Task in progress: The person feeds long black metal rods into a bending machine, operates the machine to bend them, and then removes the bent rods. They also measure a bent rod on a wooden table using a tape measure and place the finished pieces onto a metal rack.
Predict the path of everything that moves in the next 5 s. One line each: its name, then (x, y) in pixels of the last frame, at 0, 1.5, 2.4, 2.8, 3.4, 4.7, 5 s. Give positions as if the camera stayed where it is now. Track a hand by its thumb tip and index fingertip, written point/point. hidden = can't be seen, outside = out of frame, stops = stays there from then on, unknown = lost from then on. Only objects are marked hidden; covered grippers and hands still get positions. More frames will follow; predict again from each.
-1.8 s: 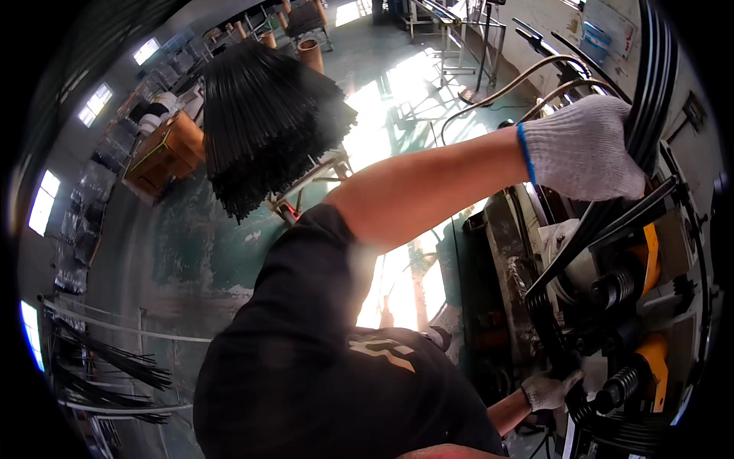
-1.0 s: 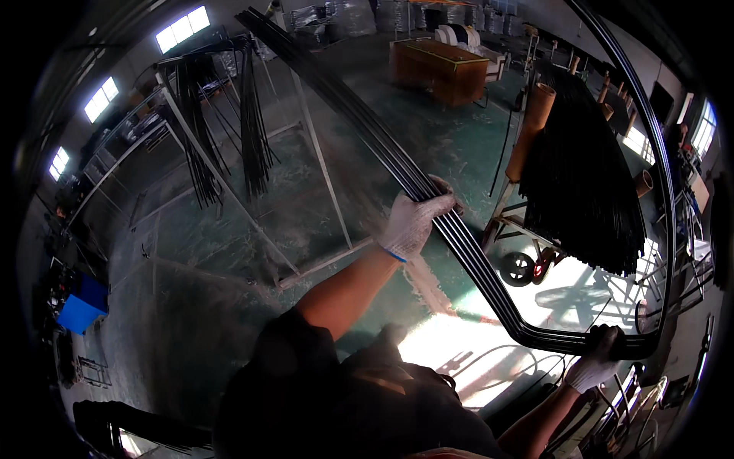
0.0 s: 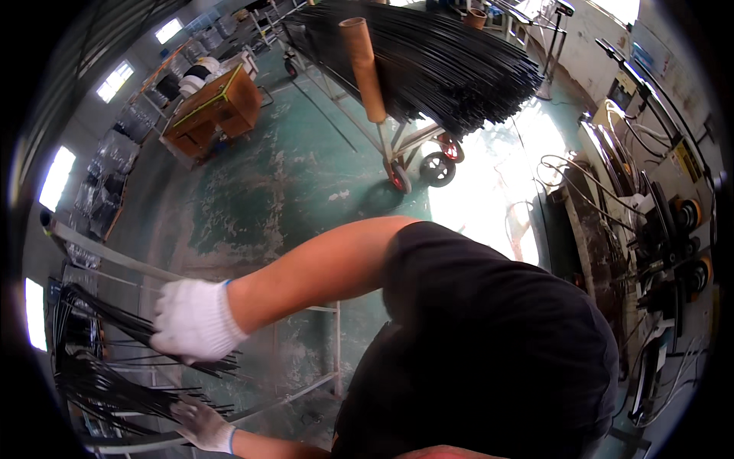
bundle of black metal rods: hidden hidden hidden hidden (530, 62) (662, 211) (662, 233)
left hand: (175, 424)/(170, 411) (452, 64)/(450, 63) (456, 64)/(453, 63) (455, 64)/(453, 61) (472, 31)/(483, 43) (619, 88)/(624, 95) (621, 116)/(623, 121)
right hand: (194, 358)/(176, 335) (481, 57)/(488, 56) (482, 61)/(492, 61) (505, 75)/(520, 81) (670, 220)/(672, 205) (670, 292)/(668, 292) (667, 296)/(667, 306)

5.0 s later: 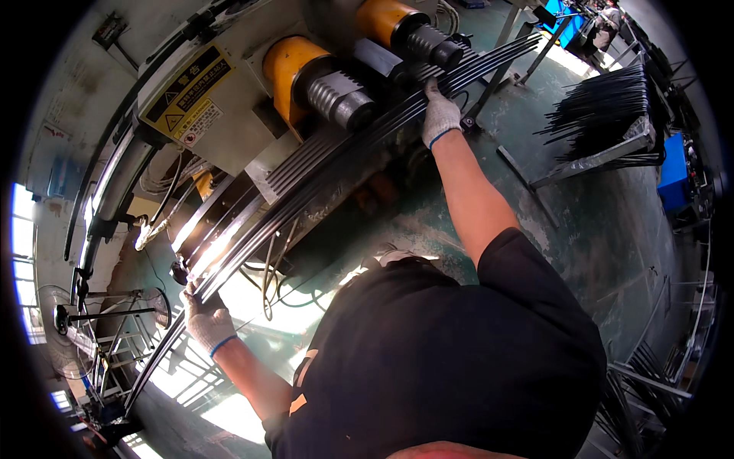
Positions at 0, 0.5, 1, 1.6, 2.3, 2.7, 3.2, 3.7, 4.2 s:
bundle of black metal rods: (356, 147) (377, 114) (375, 118) (379, 117) (318, 162) (309, 173) (279, 194) (286, 186) (359, 145)
left hand: (183, 291)/(188, 283) (219, 220)/(228, 212) (193, 250)/(200, 241) (204, 252)/(203, 244) (181, 301)/(178, 287) (150, 370)/(150, 359) (148, 363)/(149, 352) (148, 355)/(148, 345) (151, 355)/(152, 345)
right hand: (424, 95)/(430, 86) (395, 91)/(392, 95) (390, 93)/(392, 98) (441, 124)/(430, 120) (430, 159)/(428, 161) (415, 228)/(418, 238) (393, 239)/(396, 246) (384, 242)/(388, 249) (403, 254)/(408, 257)

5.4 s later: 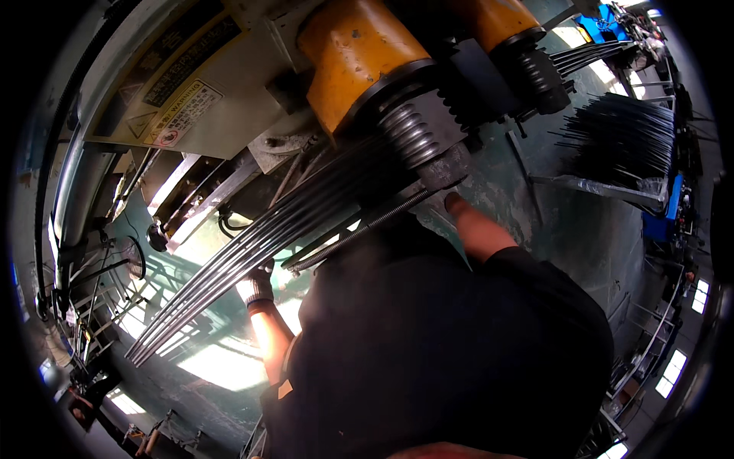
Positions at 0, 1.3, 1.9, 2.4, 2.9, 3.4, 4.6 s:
bundle of black metal rods: (413, 143) (478, 105) (506, 119) (508, 117) (503, 111) (500, 109) (498, 121)
left hand: (247, 256)/(251, 249) (122, 350)/(114, 304) unknown
right hand: (417, 182)/(421, 177) (482, 71)/(470, 75) (474, 70)/(471, 63) (471, 78)/(470, 64) (468, 90)/(465, 69) (458, 97)/(459, 66) (461, 83)/(459, 78)

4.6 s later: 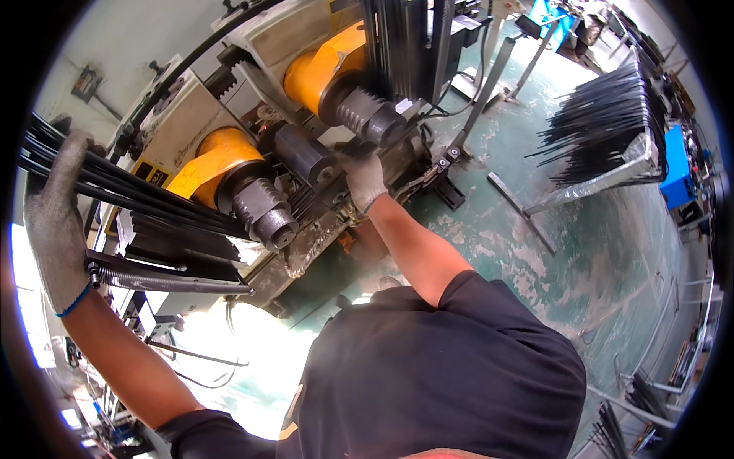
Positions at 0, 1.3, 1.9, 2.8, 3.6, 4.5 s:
bundle of black metal rods: (327, 178) (381, 264) (475, 455) hidden hidden hidden
left hand: (77, 147)/(81, 140) outside/(117, 447) outside unknown
right hand: (336, 154)/(338, 150) (376, 198)/(373, 186) (370, 400)/(360, 393) unknown

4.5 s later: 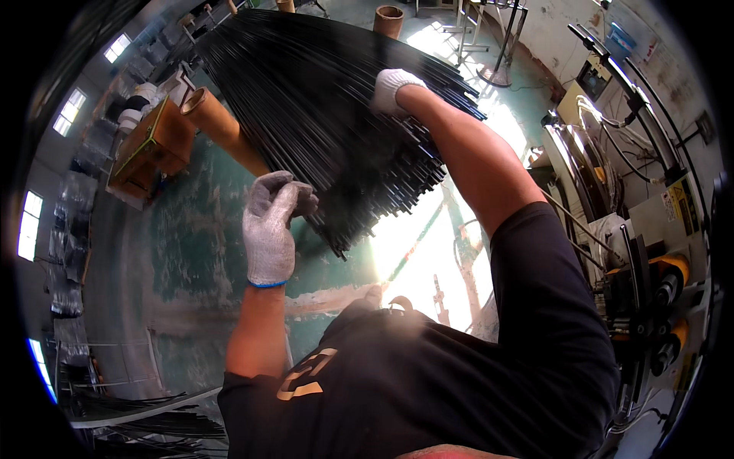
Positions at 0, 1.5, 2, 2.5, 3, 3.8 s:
bundle of black metal rods: hidden (486, 246) (594, 284) (628, 289) (637, 296) (637, 313)
left hand: (290, 188)/(291, 177) (449, 156)/(459, 158) (596, 156)/(601, 166) (630, 156)/(634, 169) (600, 131)/(604, 138) (607, 159)/(610, 166)
right hand: (380, 104)/(386, 104) (583, 426)/(593, 421) (589, 402)/(595, 404) (615, 361)/(616, 358) (639, 354)/(638, 355) (640, 346)/(639, 339)

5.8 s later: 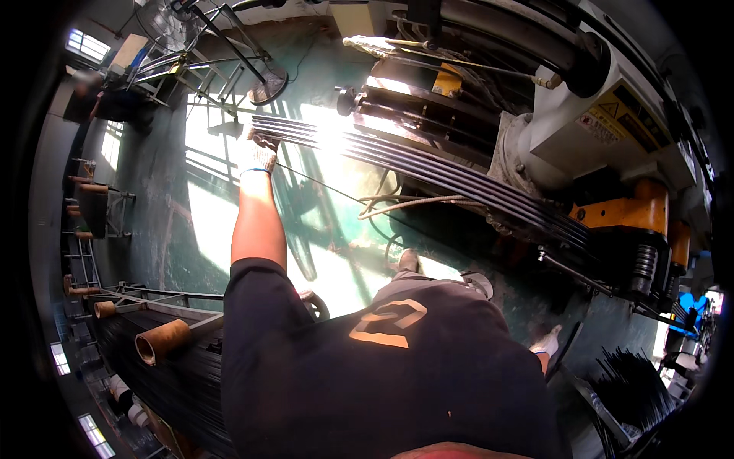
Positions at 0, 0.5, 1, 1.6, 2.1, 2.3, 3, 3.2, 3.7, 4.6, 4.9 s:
bundle of black metal rods: (556, 227) (571, 245) (570, 258) (570, 258) (570, 258) (570, 258) (609, 225) (610, 223) stops
left hand: (247, 124)/(257, 118) (250, 118)/(263, 111) (320, 184)/(334, 181) (421, 197)/(432, 195) (448, 195)/(460, 192) (444, 161)/(459, 155) (599, 133)/(580, 90) (658, 115)/(644, 98) unknown
right hand: (539, 339)/(547, 329) (553, 329)/(543, 330) (549, 301)/(541, 306) (557, 298)/(552, 302) (561, 330)/(556, 330) (613, 305)/(609, 299) (651, 266)/(641, 259) (653, 265)/(646, 260) (652, 268)/(650, 264) (648, 262)/(645, 258) (648, 263)/(647, 259)

